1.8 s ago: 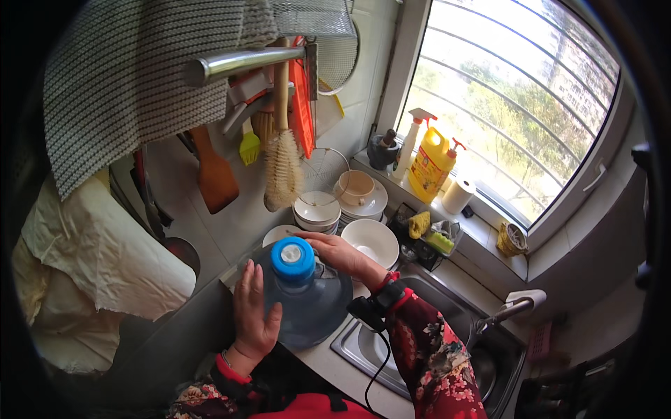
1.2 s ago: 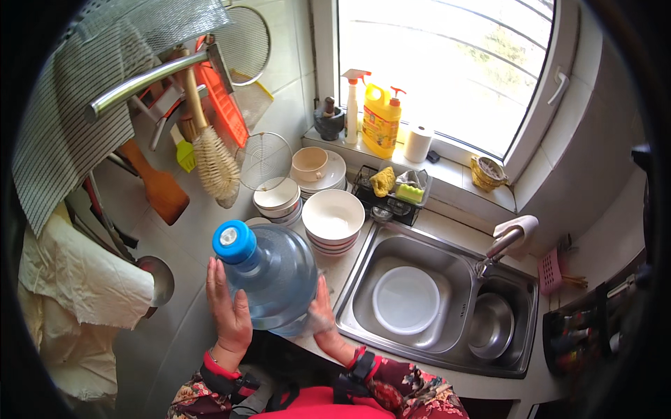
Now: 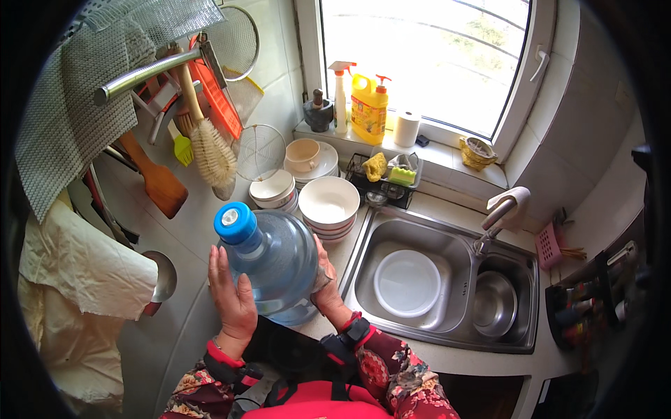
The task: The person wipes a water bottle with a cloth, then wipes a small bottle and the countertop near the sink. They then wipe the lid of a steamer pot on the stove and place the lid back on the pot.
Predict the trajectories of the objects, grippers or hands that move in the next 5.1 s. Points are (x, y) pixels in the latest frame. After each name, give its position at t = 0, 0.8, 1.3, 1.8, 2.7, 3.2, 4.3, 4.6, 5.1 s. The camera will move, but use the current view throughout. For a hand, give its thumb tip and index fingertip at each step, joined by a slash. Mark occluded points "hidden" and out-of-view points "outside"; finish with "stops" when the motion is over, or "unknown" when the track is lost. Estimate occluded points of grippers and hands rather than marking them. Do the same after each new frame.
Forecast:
gray cleaning cloth: (321, 280) (301, 299) (305, 301) (382, 352) (496, 406) outside outside outside outside
left hand: (243, 277)/(222, 250) (232, 269)/(218, 244) (233, 268)/(222, 243) (236, 263)/(207, 244) (466, 378)/(471, 364) (535, 367)/(538, 356) (565, 353)/(572, 336) (568, 349)/(575, 332) (572, 350)/(581, 330)
right hand: (315, 259)/(314, 237) (294, 306)/(310, 280) (304, 305)/(305, 299) (395, 338)/(390, 336) (509, 403)/(509, 397) outside/(524, 418) outside outside outside

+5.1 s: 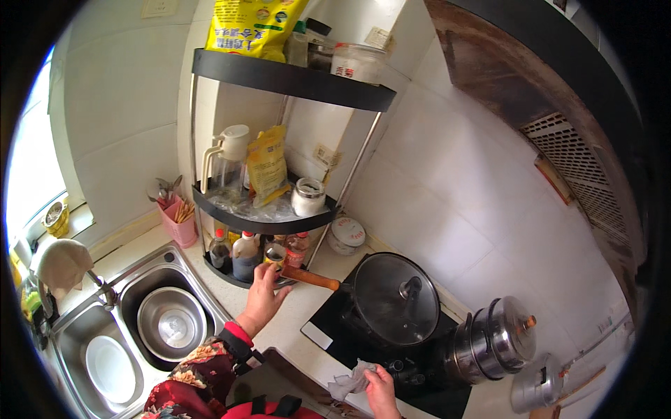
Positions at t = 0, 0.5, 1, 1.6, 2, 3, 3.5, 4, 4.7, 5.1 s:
gray cleaning cloth: (351, 382) (347, 381) (349, 381) (341, 371) (344, 370) (254, 315) (258, 315) (267, 321) (268, 320) (271, 316)
dark sauce jug with red cap: (246, 257) (246, 255) (251, 258) (238, 265) (238, 269) (260, 325) stops
left hand: (290, 290)/(278, 264) (247, 270)/(232, 253) (254, 255)/(249, 258) (235, 271)/(236, 275) (236, 281)/(236, 285) (261, 329)/(259, 330) (267, 328)/(265, 325) (270, 325)/(271, 318) (264, 327)/(264, 323) (263, 325)/(261, 323)
right hand: (367, 372)/(364, 368) (361, 370)/(358, 363) (365, 368)/(364, 364) (355, 362)/(352, 359) (357, 361)/(354, 357) (263, 322)/(256, 301) (260, 306)/(264, 304) (267, 312)/(273, 307) (269, 304)/(278, 305) (271, 321)/(279, 306)

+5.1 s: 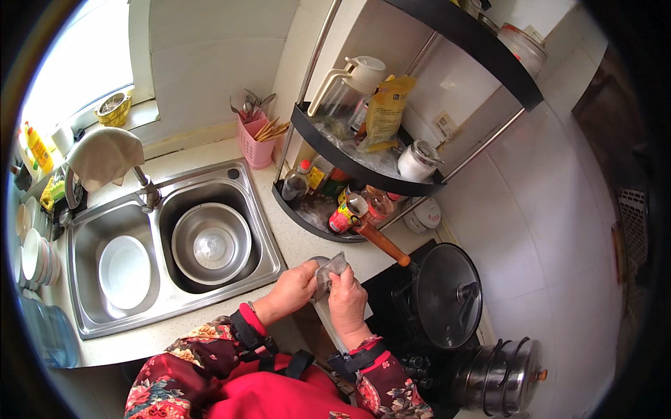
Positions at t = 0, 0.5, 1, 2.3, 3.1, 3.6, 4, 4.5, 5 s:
gray cleaning cloth: (330, 270) (347, 274) hidden hidden (330, 276) (340, 269) (335, 273) (353, 291) (298, 259)
left hand: (319, 277)/(316, 274) (325, 275)/(318, 272) (326, 276)/(321, 271) (324, 275)/(316, 271) (318, 278)/(310, 276) (315, 271)/(306, 275) (323, 273)/(315, 274) (324, 279)/(321, 267) (301, 265)/(305, 255)
right hand: (329, 275)/(343, 263) (351, 271)/(352, 253) (342, 271)/(342, 267) (347, 264)/(334, 258) (332, 276)/(319, 273) (335, 271)/(332, 257) (327, 280)/(326, 271) (360, 287)/(356, 282) (330, 281)/(333, 280)

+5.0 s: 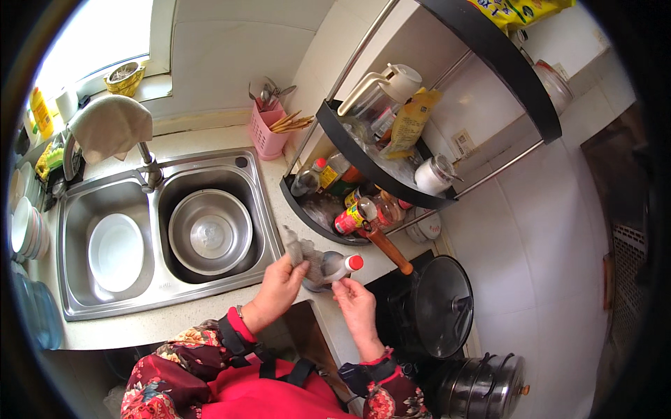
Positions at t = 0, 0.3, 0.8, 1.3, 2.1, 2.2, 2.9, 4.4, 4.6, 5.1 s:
gray cleaning cloth: (304, 258) (337, 274) (327, 273) (331, 272) (330, 265) (330, 264) (337, 262) (338, 264) (327, 274) (339, 269)
dark sauce jug with red cap: (332, 268) (326, 267) (340, 270) (333, 269) (339, 269) (339, 269) (341, 273) stops
left hand: (307, 265)/(311, 254) (335, 296)/(342, 271) (335, 296)/(337, 269) (337, 294)/(342, 271) (332, 278)/(336, 267) (332, 273)/(334, 265) (334, 269)/(339, 260) (338, 275)/(344, 251) (330, 306)/(337, 273) (339, 267)/(345, 258)
right hand: (333, 283)/(336, 281) (337, 283)/(340, 277) (347, 285)/(344, 283) (343, 284)/(342, 277) (347, 280)/(339, 282) stops

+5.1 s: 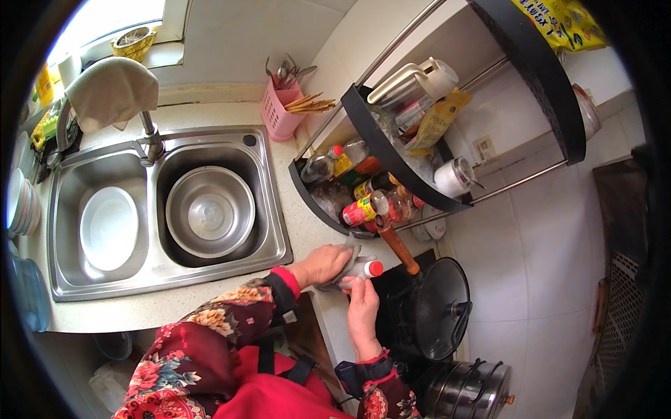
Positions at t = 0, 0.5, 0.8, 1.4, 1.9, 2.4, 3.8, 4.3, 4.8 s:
gray cleaning cloth: (344, 262) (312, 268) (336, 264) (339, 264) (321, 265) (342, 254) hidden hidden (305, 276)
dark sauce jug with red cap: (351, 271) (345, 272) (350, 273) (349, 272) (351, 268) (352, 270) (352, 281) (338, 279) (346, 282)
left hand: (344, 260)/(350, 251) (323, 281)/(322, 258) (345, 251)/(351, 262) (344, 254)/(355, 255) (329, 268)/(333, 255) (345, 245)/(356, 255) (320, 254)/(335, 259) (318, 262)/(329, 250) (309, 259)/(319, 262)
right hand: (356, 278)/(345, 280) (357, 281)/(347, 283) (363, 283)/(352, 285) (365, 283)/(353, 285) (374, 280)/(366, 284) (374, 282)/(365, 289) (364, 279)/(359, 265) (358, 257)/(352, 243) (368, 268)/(363, 259)

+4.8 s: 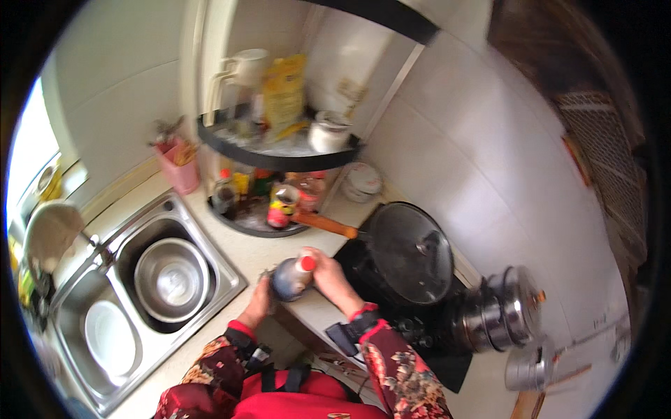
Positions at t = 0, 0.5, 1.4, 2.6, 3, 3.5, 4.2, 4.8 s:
gray cleaning cloth: (268, 290) (254, 297) (264, 308) (495, 378) (539, 312) (535, 307) (529, 311) (530, 292)
dark sauce jug with red cap: (291, 278) (285, 279) (272, 245) stops
left hand: (261, 275)/(275, 272) (225, 286)/(250, 276) (237, 291)/(271, 286) (473, 381)/(477, 365) (565, 305)/(564, 288) (524, 311)/(528, 284) (520, 309)/(522, 288) (518, 308)/(523, 288)
right hand: (306, 254)/(300, 249) (306, 262)/(298, 247) (289, 273)/(293, 260) (510, 378)/(500, 366) (527, 316)/(534, 305) (522, 314)/(527, 298) (511, 329)/(521, 311) (524, 299)/(527, 286)

